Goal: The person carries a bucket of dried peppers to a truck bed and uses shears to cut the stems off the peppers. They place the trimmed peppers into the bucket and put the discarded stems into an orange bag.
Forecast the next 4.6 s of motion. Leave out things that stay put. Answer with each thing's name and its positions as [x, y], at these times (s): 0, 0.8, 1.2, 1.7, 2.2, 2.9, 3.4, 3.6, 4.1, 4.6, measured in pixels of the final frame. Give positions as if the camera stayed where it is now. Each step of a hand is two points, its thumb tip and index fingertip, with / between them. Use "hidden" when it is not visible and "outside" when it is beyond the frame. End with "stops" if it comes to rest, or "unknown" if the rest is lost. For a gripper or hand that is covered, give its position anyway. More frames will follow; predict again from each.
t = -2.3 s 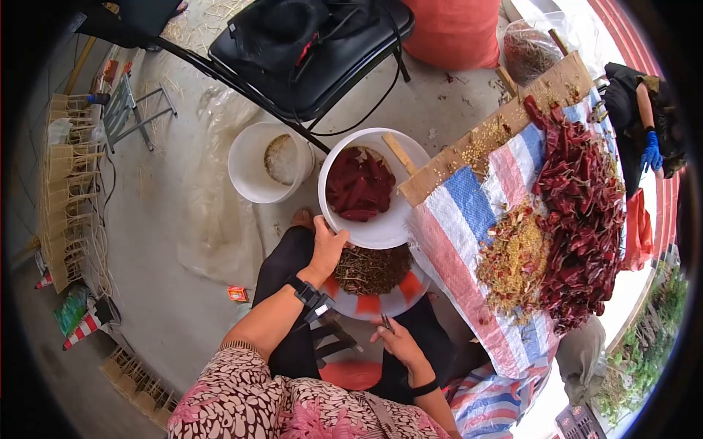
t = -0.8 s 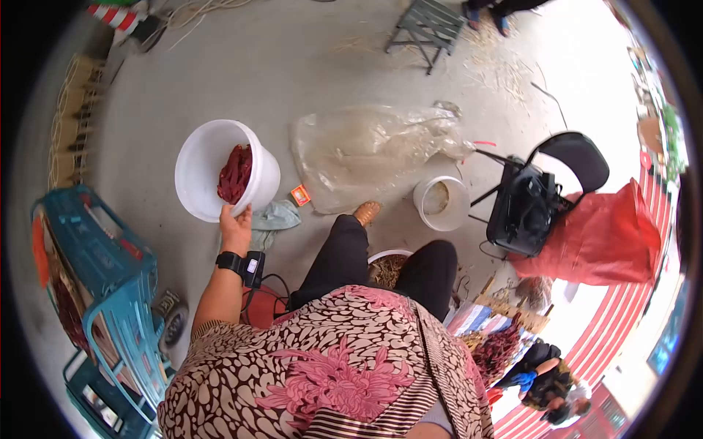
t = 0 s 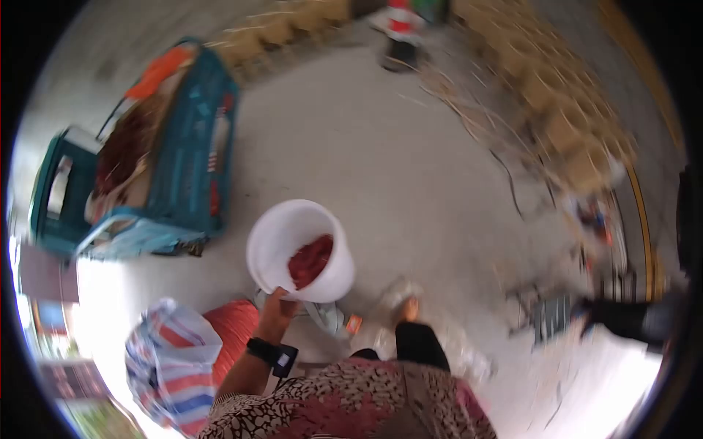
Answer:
white plastic bucket: [300, 252] [237, 153] [228, 144] [235, 172] [252, 192] stops
small shears: hidden hidden hidden hidden hidden [248, 67] [201, 97] [205, 100] [202, 102] [139, 125]
dried red pepper: hidden [117, 202] [117, 202] [117, 202] [117, 202] [117, 202] [117, 202] [118, 199] [109, 188] [99, 175]
left hand: [283, 292]/[287, 291] [218, 181]/[221, 188] [217, 155]/[219, 166] [236, 172]/[240, 183] [257, 191]/[262, 200] [240, 175]/[242, 175] [107, 193]/[104, 192] [114, 205]/[113, 203] [125, 206]/[124, 208] [97, 169]/[95, 172]
right hand: [436, 319]/[436, 312] [315, 170]/[321, 172] [300, 116]/[305, 121] [314, 50]/[319, 55] [295, 57]/[302, 60] [248, 71]/[254, 71] [200, 101]/[203, 103] [203, 106]/[209, 107] [198, 108]/[205, 110] [138, 131]/[139, 135]

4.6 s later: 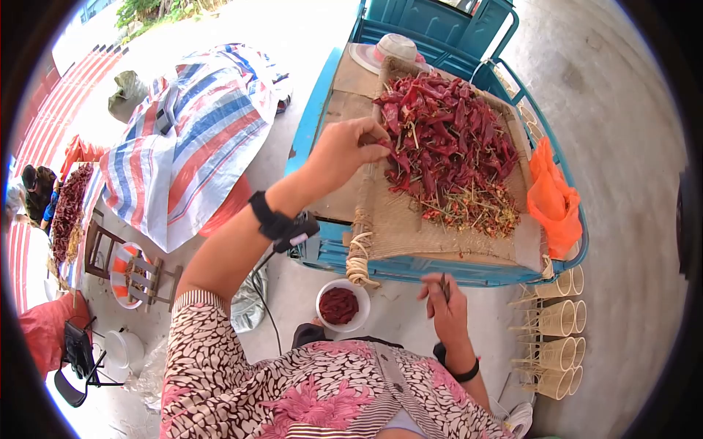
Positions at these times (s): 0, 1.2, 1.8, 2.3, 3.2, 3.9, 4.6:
small shears: [445, 288] [497, 226] [504, 265] [522, 250] [525, 234] [523, 231] [516, 250]
dried red pepper: [380, 143] [470, 231] [473, 261] [489, 246] [494, 240] [490, 238] [485, 258]
left hand: [385, 154]/[383, 140] [482, 225]/[481, 216] [485, 269]/[480, 261] [502, 251]/[499, 249] [506, 236]/[503, 232] [500, 235]/[500, 230] [495, 255]/[495, 259]
right hand: [432, 284]/[425, 281] [501, 230]/[486, 218] [501, 278]/[497, 255] [519, 260]/[518, 241] [524, 217]/[516, 226] [514, 235]/[508, 226] [504, 257]/[501, 244]

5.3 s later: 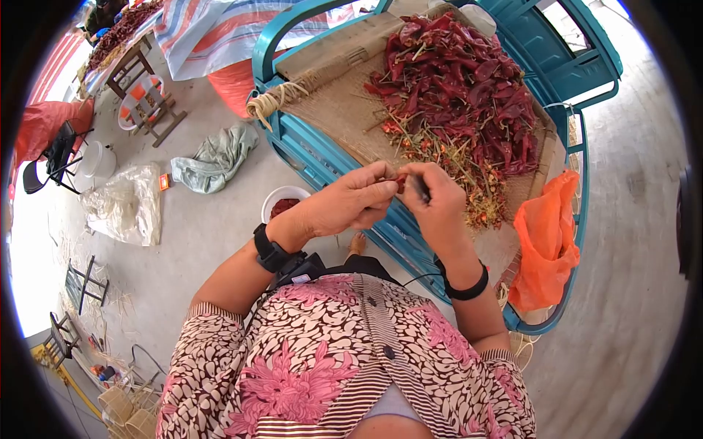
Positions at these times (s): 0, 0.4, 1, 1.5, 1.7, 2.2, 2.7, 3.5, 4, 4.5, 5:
small shears: [421, 188] [445, 186] [484, 208] [502, 221] [478, 214] [459, 212] [453, 197] [473, 161] [466, 174] [460, 188] [512, 208]
dried red pepper: [395, 182] [360, 186] [293, 202] hidden hidden hidden hidden hidden hidden hidden hidden
dried red pepper: hidden hidden hidden hidden hidden hidden [420, 115] [432, 146] [410, 165] [441, 170] [459, 161]
left hand: [395, 183]/[402, 190] [356, 186]/[367, 186] [294, 206]/[297, 191] [387, 186]/[398, 175] [398, 153]/[404, 139] [418, 105]/[408, 87] [409, 110]/[428, 106] [435, 154]/[440, 135] [412, 152]/[411, 154] [447, 167]/[451, 167] [459, 166]/[468, 154]
right hand: [405, 188]/[407, 171] [440, 165]/[430, 159] [474, 200]/[473, 194] [494, 212]/[498, 213] [474, 209]/[477, 210] [453, 209]/[459, 205] [446, 194]/[452, 189] [458, 144]/[454, 142] [424, 164]/[429, 153] [469, 157]/[459, 160] [507, 190]/[506, 189]

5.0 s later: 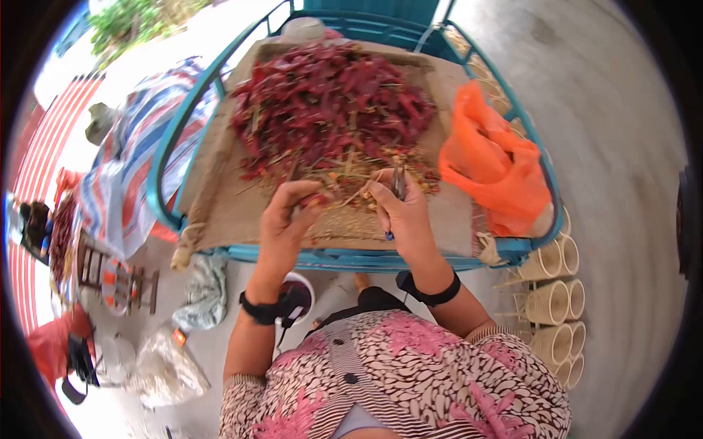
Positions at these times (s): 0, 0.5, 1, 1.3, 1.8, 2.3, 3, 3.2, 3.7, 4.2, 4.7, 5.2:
small shears: [397, 191] [504, 122] hidden hidden hidden [534, 127] [552, 171] [543, 151] [538, 118] [546, 123] [555, 129] [550, 138]
orange plastic bag: [493, 162] [493, 162] [501, 156] [504, 161] [506, 168] [502, 149] [509, 156] [521, 153] [503, 158] [514, 163] [522, 162] [512, 159]
dried red pepper: [314, 201] [319, 204] [308, 214] [292, 217] [289, 199] [318, 186] [482, 166] [503, 146] [474, 124] [480, 116] [481, 123] [478, 126]
left hand: [318, 205]/[317, 189] [324, 205]/[329, 192] [312, 212]/[317, 202] [296, 214]/[300, 205] [292, 196]/[294, 188] [319, 186]/[320, 178] [481, 170]/[487, 167] [502, 149]/[500, 144] [479, 125]/[473, 125] [477, 101]/[483, 101] [477, 107]/[483, 106] [476, 111]/[482, 110]
right hand: [378, 183]/[379, 180] [495, 118]/[499, 115] [522, 130]/[525, 131] [542, 121]/[539, 124] [538, 114]/[537, 112] [534, 133]/[530, 128] [551, 175]/[548, 168] [547, 151]/[544, 145] [537, 121]/[538, 116] [545, 151]/[537, 137] [557, 135]/[552, 127] [546, 121]/[542, 121]

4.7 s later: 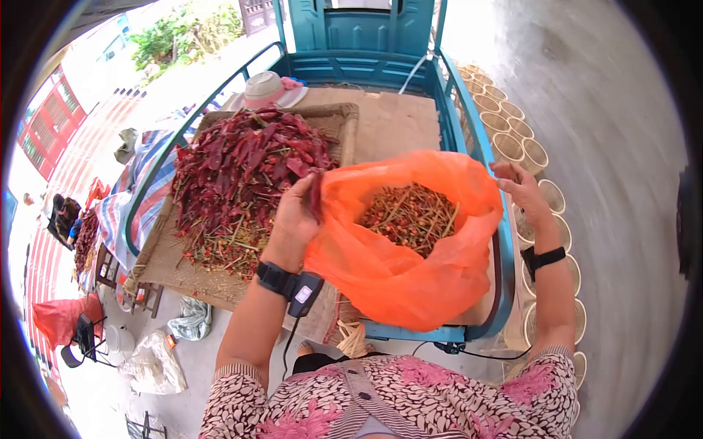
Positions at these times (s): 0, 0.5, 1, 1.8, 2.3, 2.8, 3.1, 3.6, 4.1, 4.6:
small shears: [497, 176] [507, 188] [496, 209] [464, 261] [426, 250] [395, 240] hidden hidden hidden hidden
orange plastic bag: [404, 239] [402, 231] [406, 243] [418, 249] [414, 242] [407, 248] [406, 245] [402, 249] [397, 245] [407, 248]
dried red pepper: [315, 195] [312, 199] [316, 200] [387, 234] [378, 321] [341, 217] [321, 185] [307, 195] [317, 213] [331, 218]
left hand: [310, 175]/[321, 171] [311, 180]/[324, 177] [310, 182]/[321, 178] [374, 247]/[379, 238] [371, 320]/[370, 317] [349, 208]/[352, 204] [326, 173]/[334, 171] [310, 182]/[317, 175] [323, 204]/[329, 202] [336, 222]/[338, 217]
right hand: [497, 185]/[495, 171] [498, 162]/[494, 162] [501, 157]/[498, 145] [458, 265]/[458, 268] [424, 150]/[422, 154] [395, 244]/[388, 235] [429, 304]/[419, 300] [422, 304]/[414, 295] [418, 175]/[420, 166] [467, 255]/[468, 244]

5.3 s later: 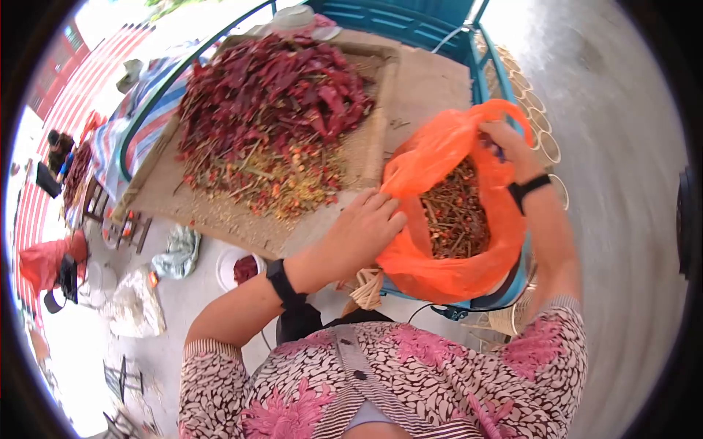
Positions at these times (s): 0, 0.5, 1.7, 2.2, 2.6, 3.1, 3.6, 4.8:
small shears: [493, 146] [391, 241] hidden hidden hidden [239, 133] [218, 133] [192, 163]
orange plastic bag: [453, 206] [426, 181] stops
dried red pepper: [329, 168] [286, 187] [167, 254] hidden hidden hidden hidden hidden
dried red pepper: hidden hidden hidden hidden [282, 98] [221, 127] [204, 147] [191, 170]
left hand: [385, 236]/[392, 228] [285, 187]/[302, 181] [174, 254]/[174, 252] [190, 255]/[186, 245] [152, 205]/[151, 195] [200, 144]/[197, 128] [203, 151]/[206, 144] [190, 179]/[189, 171]
right hand: [482, 126]/[482, 133] [369, 237]/[360, 216] [262, 106]/[276, 104] [283, 86]/[292, 98] [281, 87]/[288, 92] [226, 135]/[232, 122] [206, 139]/[211, 132] [183, 169]/[183, 163]

